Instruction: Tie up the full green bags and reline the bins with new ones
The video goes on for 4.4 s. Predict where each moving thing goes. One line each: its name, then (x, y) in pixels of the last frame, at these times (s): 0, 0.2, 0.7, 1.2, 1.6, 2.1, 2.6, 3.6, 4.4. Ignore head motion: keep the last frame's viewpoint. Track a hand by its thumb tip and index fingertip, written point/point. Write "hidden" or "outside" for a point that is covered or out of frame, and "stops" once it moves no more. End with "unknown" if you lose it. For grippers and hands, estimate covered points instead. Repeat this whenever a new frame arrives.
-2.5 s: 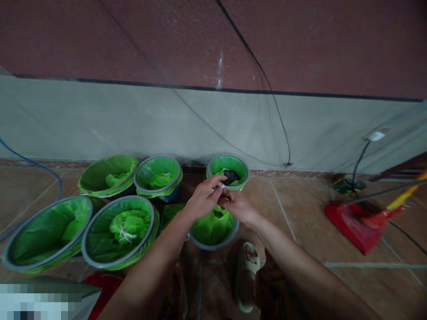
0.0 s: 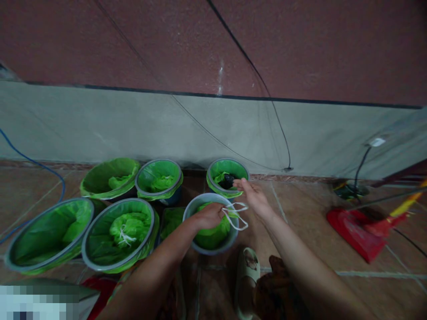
left hand: (226, 212)/(228, 219) (222, 206)/(222, 216) (219, 209)/(219, 213) (216, 213)/(222, 214) (219, 205)/(220, 205) (209, 205)/(206, 207) (214, 193)/(210, 205) (221, 205)/(220, 209) (218, 210)/(225, 208)
right hand: (240, 179)/(231, 184) (227, 203)/(223, 201) (231, 232)/(235, 234) (218, 213)/(216, 214) (221, 210)/(218, 208) (235, 205)/(233, 209) (226, 200)/(228, 206) (222, 209)/(223, 213) (223, 210)/(219, 213)

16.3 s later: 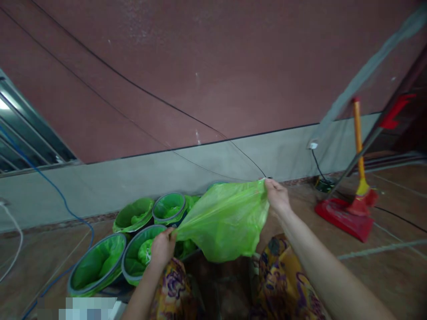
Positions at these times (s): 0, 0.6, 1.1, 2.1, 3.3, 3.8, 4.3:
empty green bin liner: (227, 220) (230, 193) (231, 205) (246, 218) (262, 208) (258, 220) (313, 279)
left hand: (175, 233)/(178, 232) (210, 236)/(198, 215) (206, 222)/(209, 219) (193, 227)/(194, 218) (206, 211)/(207, 206) (198, 216)/(199, 210) (225, 235)/(250, 247)
right hand: (262, 179)/(259, 182) (211, 213)/(207, 214) (215, 224)/(209, 214) (261, 199)/(256, 189) (333, 186)/(323, 182) (332, 277)/(324, 274) outside

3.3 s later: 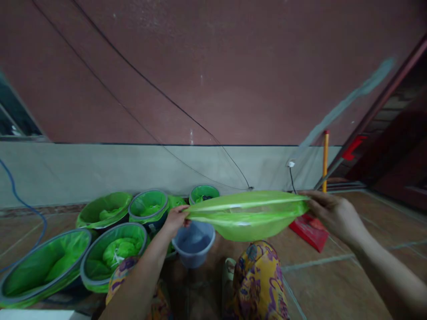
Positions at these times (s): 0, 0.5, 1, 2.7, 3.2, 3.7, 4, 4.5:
empty green bin liner: (247, 214) (241, 226) (285, 283) (266, 290) (250, 297) (250, 299) (260, 302) (273, 291)
left hand: (192, 212)/(193, 207) (182, 216)/(184, 211) (208, 238)/(231, 252) (220, 267)/(217, 254) (214, 272)/(210, 261) (214, 273)/(212, 266) (203, 259)/(199, 247) (192, 246)/(193, 237)
right hand: (309, 200)/(301, 196) (300, 281)/(294, 279) outside outside (263, 269)/(263, 250) (283, 272)/(275, 271) (306, 273)/(297, 261) (327, 286)/(314, 266)

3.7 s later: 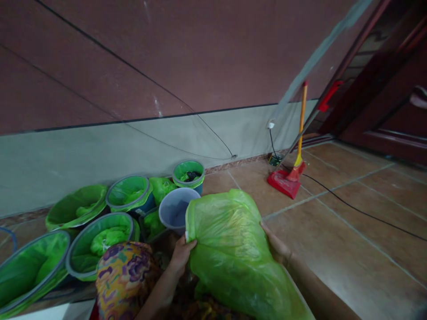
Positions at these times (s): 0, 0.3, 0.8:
empty green bin liner: (235, 252) (242, 253) (250, 245)
left hand: (200, 240)/(199, 235) (187, 232)/(185, 222) (170, 225)/(171, 216)
right hand: (262, 225)/(255, 224) (279, 222)/(273, 213) (295, 230)/(286, 216)

